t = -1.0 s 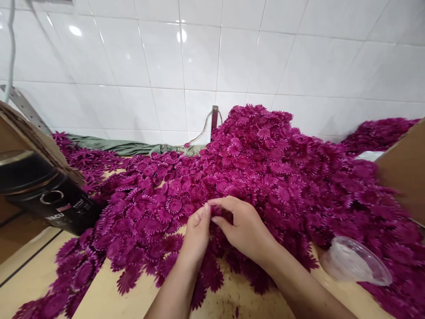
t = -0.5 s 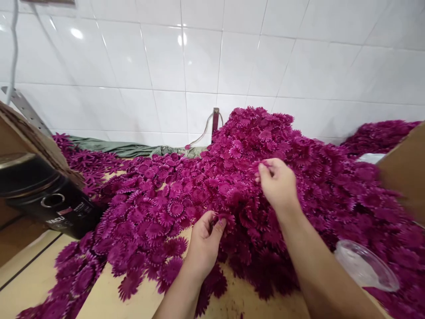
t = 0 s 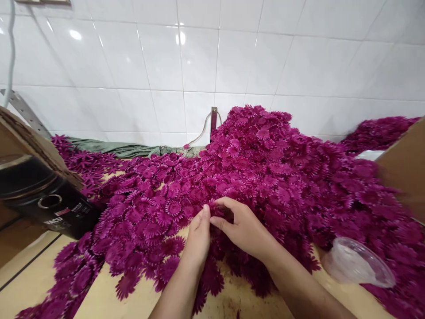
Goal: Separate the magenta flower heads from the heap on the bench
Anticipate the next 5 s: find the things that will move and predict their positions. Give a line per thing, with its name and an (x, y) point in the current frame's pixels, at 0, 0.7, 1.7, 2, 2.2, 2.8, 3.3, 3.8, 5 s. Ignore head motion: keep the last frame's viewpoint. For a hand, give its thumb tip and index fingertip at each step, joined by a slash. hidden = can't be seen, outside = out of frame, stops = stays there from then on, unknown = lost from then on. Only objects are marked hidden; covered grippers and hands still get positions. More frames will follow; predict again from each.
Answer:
small stack of magenta flower heads: (214, 212) (220, 210) (221, 215) (221, 216) (227, 219) (218, 215) (226, 221) (221, 218) (229, 219)
left hand: (212, 205)/(218, 218) (224, 212)/(218, 220) (223, 212)/(218, 225) (223, 210)/(219, 226) (229, 215)/(225, 226) (218, 207)/(217, 224) (229, 219)/(223, 230) (222, 212)/(219, 228) (231, 219)/(222, 231)
right hand: (215, 217)/(211, 210) (253, 166)/(252, 164) (221, 214)/(219, 210) (225, 214)/(224, 216) (253, 183)/(252, 185) (218, 226)/(216, 219) (266, 171)/(263, 166) (225, 220)/(224, 223) (248, 192)/(248, 197)

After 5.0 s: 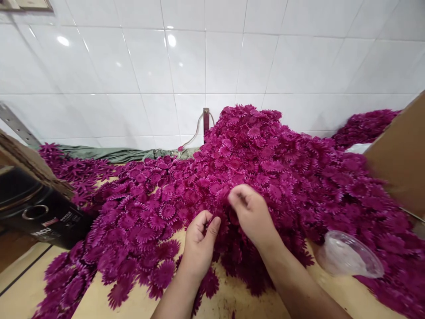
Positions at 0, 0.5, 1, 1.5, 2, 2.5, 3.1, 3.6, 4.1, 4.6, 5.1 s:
small stack of magenta flower heads: (220, 220) (214, 217) (221, 214) (220, 217) (217, 218) (222, 211) (218, 214) (227, 220) stops
left hand: (221, 219)/(214, 232) (214, 213)/(212, 224) (223, 215)/(218, 227) (225, 216)/(221, 221) (217, 214)/(212, 233) (226, 210)/(220, 222) (223, 215)/(218, 219) (235, 230)/(218, 227) (237, 230)/(222, 227) unknown
right hand: (239, 191)/(238, 196) (220, 214)/(218, 214) (231, 198)/(228, 203) (239, 195)/(233, 188) (222, 217)/(220, 221) (234, 187)/(232, 193) (269, 211)/(248, 200) outside outside outside outside

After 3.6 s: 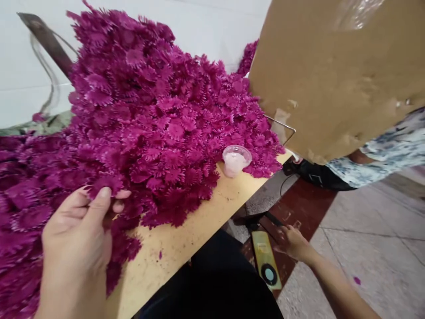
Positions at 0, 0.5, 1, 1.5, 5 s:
small stack of magenta flower heads: (106, 185) (110, 184) (111, 185) (111, 185) (75, 192)
left hand: (123, 190)/(95, 199) (125, 189)/(104, 196) unknown
right hand: (276, 247)/(275, 236) (256, 255)/(274, 252) (254, 251)/(270, 249) (259, 263)/(270, 250) unknown

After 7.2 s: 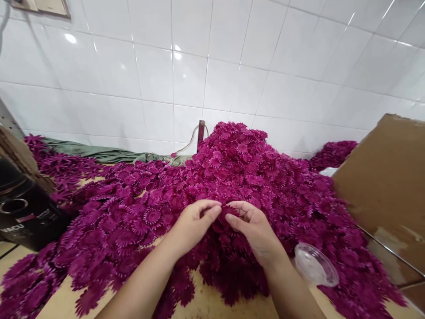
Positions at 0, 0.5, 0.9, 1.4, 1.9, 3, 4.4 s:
small stack of magenta flower heads: (226, 213) (218, 217) (214, 212) (205, 200) (198, 209) (196, 206) (193, 222)
left hand: (218, 207)/(222, 204) (219, 214)/(218, 219) (215, 206)/(204, 222) (208, 202)/(203, 205) (199, 208)/(195, 210) (199, 203)/(190, 217) (200, 221)/(194, 228)
right hand: (224, 217)/(229, 209) (222, 226)/(230, 216) (210, 222)/(214, 225) (215, 178)/(218, 185) (234, 180)/(235, 176) (206, 186)/(206, 190) (247, 175)/(246, 181)

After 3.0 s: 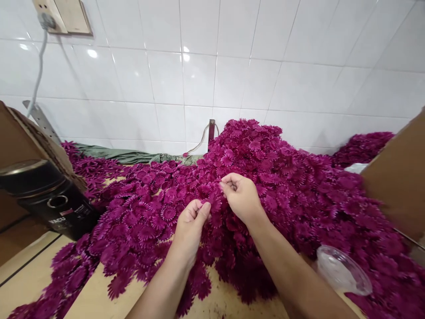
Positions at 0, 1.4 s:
small stack of magenta flower heads: (209, 204) (207, 219)
left hand: (212, 200)/(204, 214) (214, 218)/(208, 225)
right hand: (219, 185)/(219, 188) (260, 173)/(260, 179)

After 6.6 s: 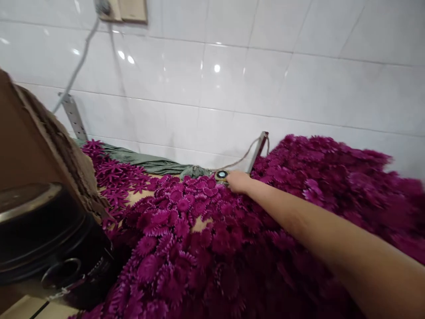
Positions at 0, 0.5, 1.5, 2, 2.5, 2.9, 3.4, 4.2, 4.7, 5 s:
yellow smartphone: (227, 178) (237, 180) stops
small stack of magenta flower heads: hidden hidden hidden (254, 250) (228, 235) (293, 270) (263, 264) (416, 318) outside outside
right hand: (227, 189)/(228, 185) (265, 274)/(257, 253) outside (254, 280)/(253, 260) (292, 266)/(284, 254) (302, 277)/(296, 260) outside/(265, 308) (389, 313)/(379, 312) outside outside

